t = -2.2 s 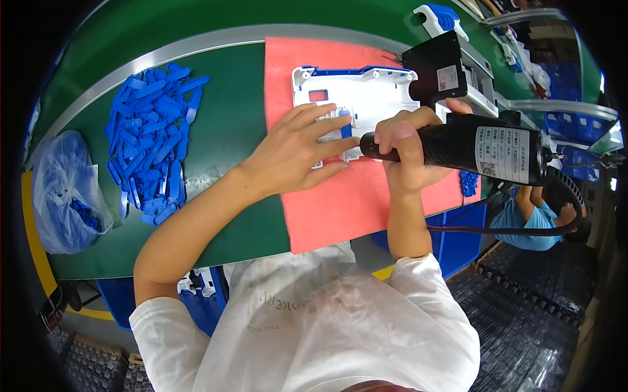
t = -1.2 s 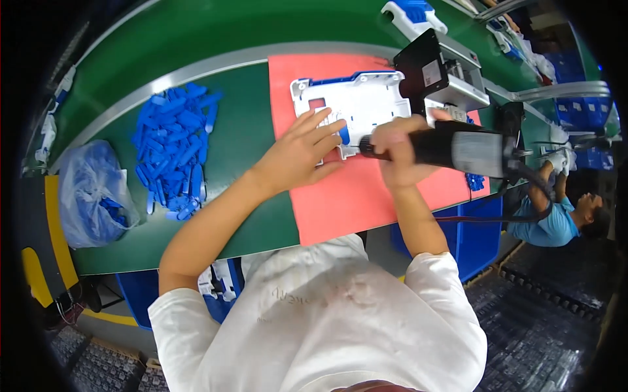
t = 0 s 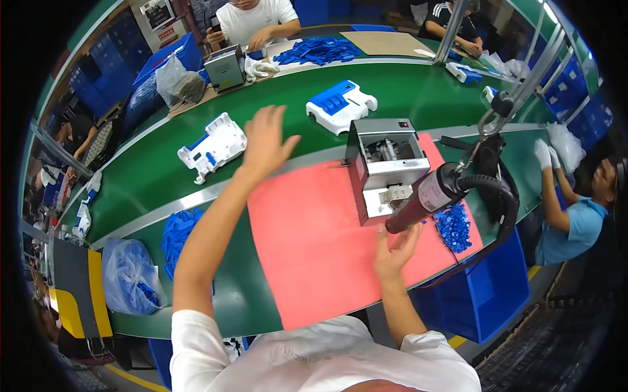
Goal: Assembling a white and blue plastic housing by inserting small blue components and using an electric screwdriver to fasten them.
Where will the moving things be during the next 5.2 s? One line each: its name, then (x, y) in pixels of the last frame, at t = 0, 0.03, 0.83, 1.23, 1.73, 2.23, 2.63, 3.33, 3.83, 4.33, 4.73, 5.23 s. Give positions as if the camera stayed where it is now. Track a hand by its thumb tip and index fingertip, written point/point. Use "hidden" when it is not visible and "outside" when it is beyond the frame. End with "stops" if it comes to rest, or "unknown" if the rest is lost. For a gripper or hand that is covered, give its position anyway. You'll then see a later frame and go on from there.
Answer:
black electric screwdriver: (428, 196) (428, 196) (428, 196) (428, 196) (428, 196) (428, 196) (428, 196) (428, 196) (428, 196) (428, 196) (428, 196) (450, 162)
white and blue plastic housing: (341, 106) (341, 106) (319, 106) (308, 110) (251, 128) (291, 236) (297, 241) (297, 241) (297, 243) (299, 241) (300, 242) (306, 229)
small blue plastic button: hidden hidden hidden hidden (386, 252) (286, 239) (296, 244) (286, 258) hidden hidden hidden hidden
flat blue plastic strip: hidden hidden hidden hidden hidden hidden hidden (280, 235) (292, 252) (292, 252) (292, 253) (296, 246)
left hand: (291, 139)/(275, 109) (310, 135)/(297, 104) (344, 115)/(324, 92) (333, 107)/(319, 90) (215, 118)/(224, 112) (279, 260)/(294, 246) (225, 264)/(217, 252) (285, 251)/(282, 243) (289, 286)/(288, 260) (284, 278)/(293, 260) (284, 279)/(292, 262) (292, 273)/(296, 253)
right hand: (380, 228)/(401, 214) (381, 228)/(404, 214) (435, 197)/(438, 192) (440, 191)/(444, 190) (386, 255)/(388, 246) (290, 239)/(285, 232) (300, 240)/(295, 237) (280, 241)/(271, 227) (293, 245)/(290, 236) (290, 243)/(290, 236) (320, 227)/(321, 215) (383, 174)/(413, 145)

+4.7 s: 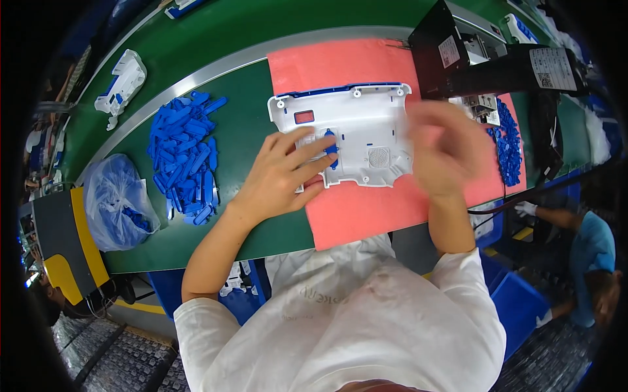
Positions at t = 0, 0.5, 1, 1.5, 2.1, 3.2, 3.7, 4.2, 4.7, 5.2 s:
black electric screwdriver: (515, 73) (548, 101) (554, 111) (543, 115) (603, 122) (531, 113) (455, 70) (448, 66) (449, 68) (573, 145)
white and blue plastic housing: (343, 134) (353, 118) (367, 105) (370, 106) (372, 106) (371, 105) (368, 110) (369, 110) (365, 112) (372, 103)
flat blue plastic strip: (331, 149) (338, 140) (351, 125) (358, 124) (358, 125) (360, 125) (364, 125) (365, 126) (362, 126) (359, 126)
left hand: (316, 183)/(331, 161) (328, 175)/(338, 149) (344, 157)/(353, 133) (348, 157)/(357, 133) (346, 160)/(358, 135) (349, 157)/(359, 134) (355, 158)/(361, 135) (355, 159)/(364, 134) (354, 157)/(359, 136) (344, 156)/(357, 132)
right hand: (404, 119)/(410, 101) (490, 77)/(532, 65) (516, 80)/(546, 74) (518, 84)/(539, 65) unknown

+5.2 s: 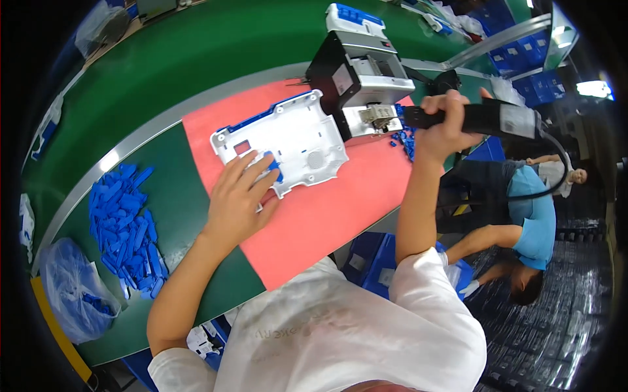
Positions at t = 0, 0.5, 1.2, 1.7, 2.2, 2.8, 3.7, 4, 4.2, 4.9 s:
black electric screwdriver: (473, 118) (458, 109) (371, 122) (357, 126) (353, 134) (482, 137) (351, 109) (337, 108) (336, 111) (336, 121)
white and blue plastic housing: (282, 144) (283, 144) (277, 151) (278, 151) (277, 152) (281, 143) (272, 148) stops
left hand: (268, 199)/(275, 175) (272, 198)/(275, 175) (274, 198)/(277, 174) (278, 198)/(277, 176) (276, 198)/(277, 176) (271, 198)/(273, 174) (276, 198)/(274, 159) stops
right hand: (450, 92)/(481, 85) (422, 91)/(449, 81) (312, 119)/(348, 81) (298, 123)/(331, 87) (285, 139)/(310, 108) (465, 110)/(489, 103) (285, 126)/(312, 80) (278, 123)/(303, 82) (272, 127)/(293, 90) (273, 135)/(298, 97)

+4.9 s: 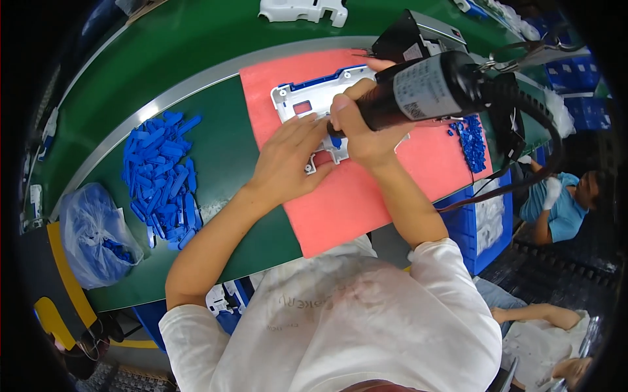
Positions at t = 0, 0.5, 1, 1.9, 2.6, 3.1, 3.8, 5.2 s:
black electric screwdriver: (407, 95) (537, 134) (522, 131) (417, 118) (413, 148) (537, 169) (481, 118) (480, 84)
white and blue plastic housing: (334, 116) (355, 112) (353, 111) (328, 116) (331, 121) (303, 85) (93, 98) (56, 164)
left hand: (327, 165)/(329, 124) (322, 165)/(329, 140) (327, 167)/(330, 141) (331, 168)/(337, 145) (331, 167)/(329, 145) (281, 106)/(284, 103) (107, 103)/(99, 109) (261, 163)/(236, 134)
right hand: (339, 98)/(372, 64) (513, 97)/(541, 98) (483, 105)/(512, 89) (351, 119)/(379, 85) (354, 132)/(384, 105) (533, 156)/(559, 121) (406, 115)/(429, 72) (449, 137)/(452, 139)

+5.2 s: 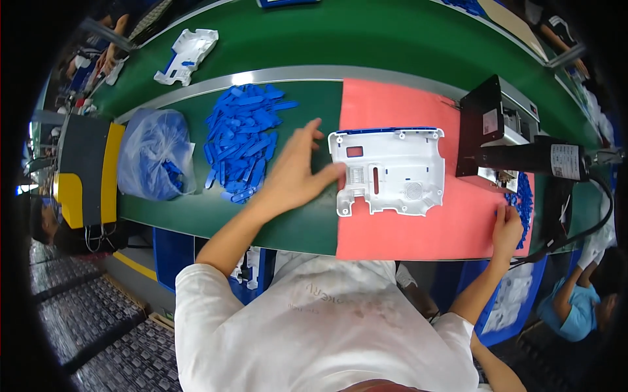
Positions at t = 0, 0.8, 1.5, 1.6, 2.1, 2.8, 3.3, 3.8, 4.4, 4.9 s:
black electric screwdriver: (530, 159) (530, 159) (530, 159) (530, 159) (530, 159) (530, 159) (530, 159) (579, 210) (549, 200) (435, 128)
white and blue plastic housing: (388, 171) (388, 171) (388, 171) (388, 171) (384, 169) (383, 167) (388, 168) (397, 156) (403, 157) (404, 158)
small blue plastic button: hidden (474, 205) (377, 181) (373, 188) hidden hidden hidden hidden hidden hidden
flat blue plastic strip: hidden (294, 148) (312, 175) (340, 182) (380, 185) (376, 180) (378, 181) (382, 170) (391, 169) (395, 168)
left hand: (335, 161)/(322, 130) (289, 153)/(297, 143) (313, 185)/(310, 167) (330, 184)/(325, 165) (358, 218)/(369, 189) (356, 217)/(373, 194) (359, 215)/(377, 194) (362, 195)/(382, 181) (371, 194)/(389, 180) (376, 195)/(392, 180)
right hand: (501, 204)/(504, 207) (472, 208)/(472, 198) (382, 171)/(377, 158) (374, 177)/(370, 160) (384, 180)/(380, 171) (380, 173)/(375, 162) (532, 180)/(566, 202) (568, 174)/(591, 177) (538, 173)/(574, 163) (426, 113)/(471, 89)

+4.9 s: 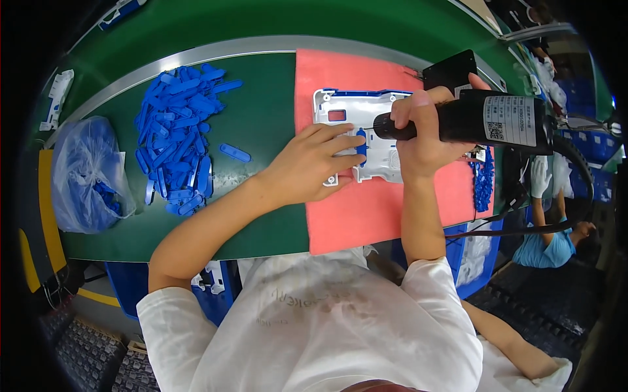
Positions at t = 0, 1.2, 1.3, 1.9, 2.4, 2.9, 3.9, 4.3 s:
black electric screwdriver: (463, 121) (556, 197) (555, 193) (541, 195) (476, 154) (464, 156) (546, 179) (533, 183)
left hand: (342, 179)/(360, 161) (333, 177)/(355, 159) (334, 175)/(356, 158) (334, 176)/(355, 160) (339, 177)/(357, 159) (340, 178)/(356, 160) (336, 176)/(354, 158) (337, 178)/(358, 138)
right hand: (416, 91)/(465, 69) (546, 165)/(556, 164) (540, 160)/(558, 165) (495, 149)/(538, 139) (418, 121)/(467, 98) (403, 131)/(449, 106) (522, 144)/(546, 147) (477, 145)/(521, 124)

